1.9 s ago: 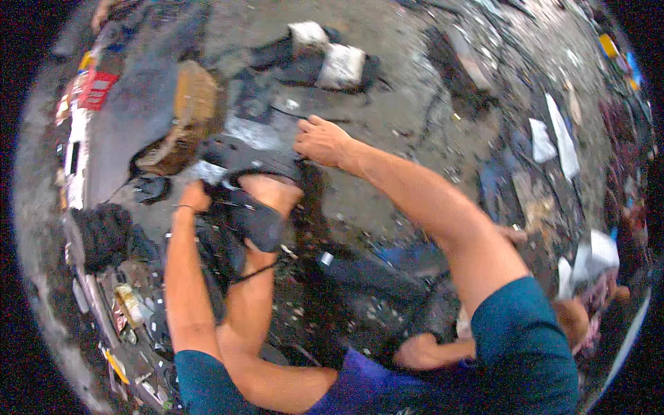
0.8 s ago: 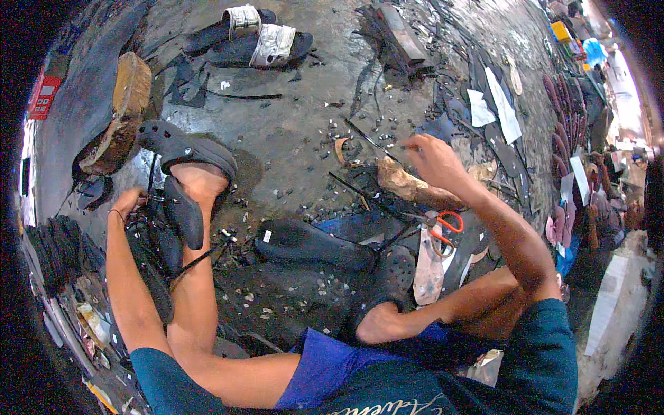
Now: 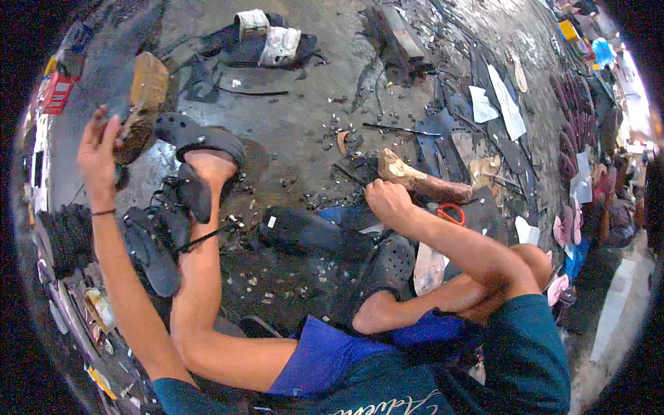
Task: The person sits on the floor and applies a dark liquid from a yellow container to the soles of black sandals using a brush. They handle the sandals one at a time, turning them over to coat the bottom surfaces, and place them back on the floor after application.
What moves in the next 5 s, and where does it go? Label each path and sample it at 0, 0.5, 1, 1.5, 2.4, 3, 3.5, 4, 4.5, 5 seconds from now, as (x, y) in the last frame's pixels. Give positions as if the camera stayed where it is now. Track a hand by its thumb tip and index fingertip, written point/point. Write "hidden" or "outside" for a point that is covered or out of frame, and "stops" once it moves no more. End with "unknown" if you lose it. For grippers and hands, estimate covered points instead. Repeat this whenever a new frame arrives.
black flip-flop sole with white sticker: (314, 234) (314, 234) (314, 234) (314, 234) (314, 234) (314, 234) (314, 234) (314, 234) (314, 234) (299, 223)
black V-shaped sandal strap: (355, 178) (344, 237) (369, 318) (290, 287) hidden hidden (381, 222) stops
glossy black sandal strap: hidden hidden hidden hidden hidden outside (354, 350) (348, 328) (344, 324) (372, 292)
left hand: (111, 128)/(108, 120) (340, 250)/(333, 240) (282, 309)/(277, 287) outside outside outside (310, 340)/(293, 314) (309, 305)/(294, 282) (320, 297)/(311, 280) (276, 225)/(241, 237)
right hand: (369, 196)/(374, 194) (357, 250)/(355, 243) (393, 331)/(391, 323) (330, 328)/(328, 320) (497, 84)/(495, 73) (298, 318)/(286, 295) (355, 344)/(343, 335) (353, 329)/(338, 319) (349, 326)/(338, 312) (362, 294)/(362, 284)

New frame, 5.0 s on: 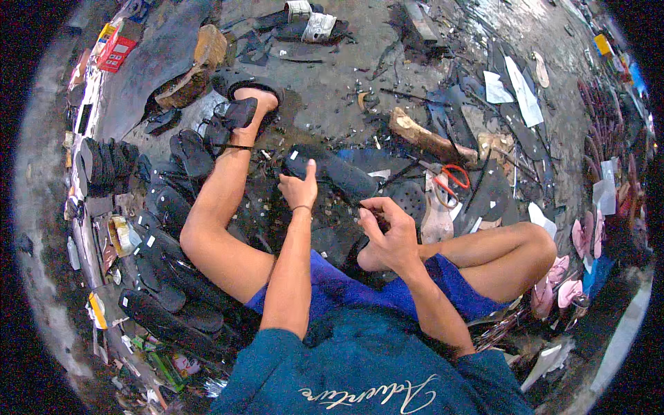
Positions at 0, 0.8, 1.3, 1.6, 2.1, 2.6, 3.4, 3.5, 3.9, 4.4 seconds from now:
black flip-flop sole with white sticker: (330, 173) (340, 168) (340, 168) (340, 168) (337, 172) (315, 216) (323, 265) (319, 258) (328, 259) (344, 271)
glossy black sandal strap: (371, 215) (321, 219) (323, 224) (316, 224) (352, 225) (358, 220) (340, 271) (338, 264) (346, 268) (364, 276)
left hand: (309, 166)/(278, 173) (272, 212)/(271, 202) (309, 228)/(302, 211) (300, 223)/(296, 210) (329, 150)/(283, 155) (309, 208)/(293, 187) (319, 276)/(310, 255) (319, 276)/(311, 256) (327, 281)/(321, 257) (338, 293)/(332, 268)
right hand: (361, 214)/(364, 205) (342, 228)/(345, 219) (324, 230)/(320, 220) (318, 236)/(315, 220) (336, 222)/(340, 208) (344, 220)/(347, 214) (330, 269)/(338, 260) (333, 268)/(338, 258) (341, 274)/(345, 263) (364, 279)/(360, 264)

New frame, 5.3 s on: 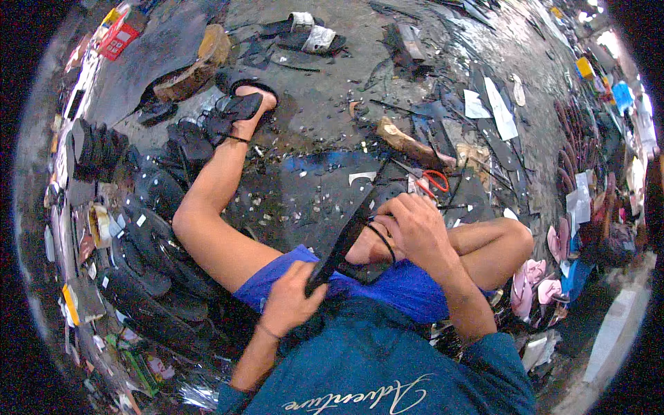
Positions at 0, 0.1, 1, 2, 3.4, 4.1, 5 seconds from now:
black flip-flop sole with white sticker: (342, 241) (328, 250) (295, 189) (302, 255) (365, 255) (336, 216) (369, 229)
glossy black sandal strap: (380, 233) (383, 222) (335, 168) (328, 281) (379, 213) (337, 174) (374, 273)
left hand: (323, 287)/(316, 266) (298, 296)/(295, 271) (326, 248)/(314, 229) (279, 244)/(274, 231) (340, 283)/(346, 275) (355, 245)/(346, 221) (330, 275)/(337, 244)
right hand: (382, 219)/(387, 214) (394, 213)/(399, 208) (346, 233)/(356, 228) (356, 239)/(355, 225) (381, 210)/(379, 192) (364, 249)/(354, 242) (394, 233)/(395, 219)

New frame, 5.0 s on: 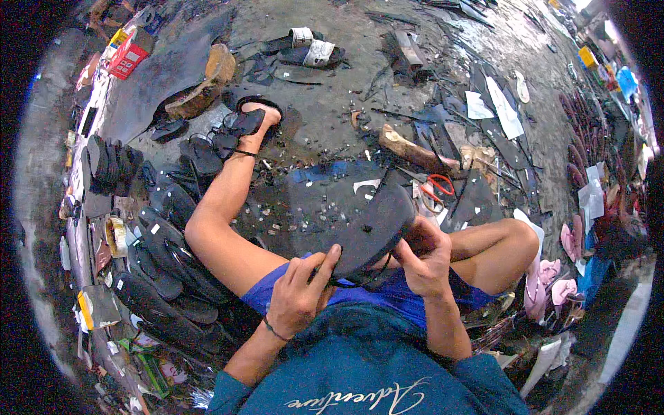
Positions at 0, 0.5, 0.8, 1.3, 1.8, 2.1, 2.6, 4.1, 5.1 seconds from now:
black flip-flop sole with white sticker: (368, 233) (328, 232) (329, 226) (323, 215) (317, 158) (286, 146) hidden (213, 155) (203, 243)
glossy black sandal strap: (371, 275) (321, 191) (324, 189) (318, 190) hidden hidden hidden (214, 131) (196, 231)
black flip-flop: hidden hidden hidden hidden hidden hidden hidden (248, 147) (206, 135)
left hand: (331, 278)/(335, 247) (334, 255)/(333, 237) (333, 253)/(330, 235) (319, 244)/(315, 218) (339, 220)/(335, 207) (331, 260)/(335, 267) (324, 239)/(325, 247) (212, 171)/(207, 161) (217, 254)/(207, 250)
right hand: (390, 235)/(391, 221) (354, 262)/(349, 258) (353, 262)/(349, 254) (361, 264)/(356, 244) (448, 191)/(457, 181) (437, 193)/(445, 195) (440, 198)/(443, 197) (392, 189)/(383, 183) (230, 190)/(231, 161)

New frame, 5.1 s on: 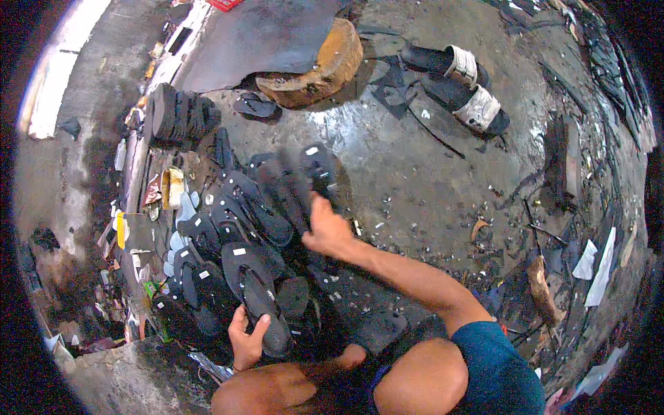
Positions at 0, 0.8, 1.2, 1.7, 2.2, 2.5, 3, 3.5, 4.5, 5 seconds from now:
black flip-flop sole with white sticker: (255, 296) (297, 264) (255, 264) (306, 255) (318, 257) (321, 264) (338, 251) (334, 256) (295, 209) hidden
glossy black sandal strap: (251, 278) (290, 234) (243, 231) (304, 217) (323, 215) (328, 223) (348, 206) (338, 211) hidden hidden
black flip-flop: (290, 192) (292, 212) (292, 212) hidden hidden hidden hidden hidden hidden hidden
black flip-flop with strap: (348, 285) (394, 263) (344, 227) (323, 285) (330, 285) (333, 290) (342, 278) (336, 274) (320, 208) hidden
left hand: (266, 316)/(257, 302) (306, 281)/(296, 266) (270, 281)/(263, 264) (319, 275)/(323, 255) (340, 273)/(331, 247) (341, 283)/(345, 258) (326, 279)/(340, 265) (326, 276)/(334, 272) (324, 282)/(312, 252) (453, 254)/(474, 240)
right hand: (305, 234)/(318, 195) (418, 289)/(427, 264) (415, 226)/(396, 205) (356, 272)/(350, 269) (362, 277)/(367, 257) (360, 276)/(360, 266) (359, 285)/(361, 264) (356, 290)/(359, 267) (462, 151)/(460, 129) (450, 339)/(463, 329)

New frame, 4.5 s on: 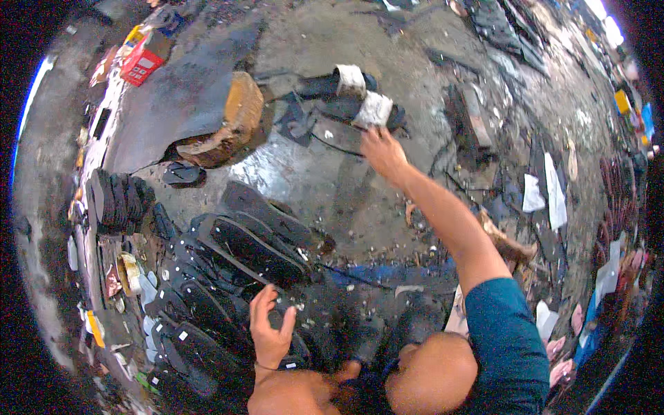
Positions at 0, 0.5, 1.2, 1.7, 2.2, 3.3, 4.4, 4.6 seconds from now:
yellow glue container: hidden hidden hidden hidden (485, 351) (419, 327) (424, 321) (426, 328)
stained brown cover sheet: hidden (509, 364) (509, 364) (511, 368) (523, 378) (508, 335) (506, 327) (506, 327)
glue brush: hidden hidden (503, 385) (503, 385) (515, 373) (514, 328) (566, 358) (517, 339)
left hand: (290, 310)/(269, 288) (392, 242)/(406, 223) (447, 240)/(464, 235) (472, 331)/(475, 331) (486, 366)/(487, 348) (442, 349)/(442, 336) (473, 350)/(488, 346) (410, 332)/(421, 322)
right hand: (370, 157)/(362, 139) (434, 318)/(441, 304) outside (484, 360)/(508, 360) (509, 384)/(515, 383) (492, 353)/(504, 342) (564, 366)/(573, 356) (525, 349)/(525, 338)

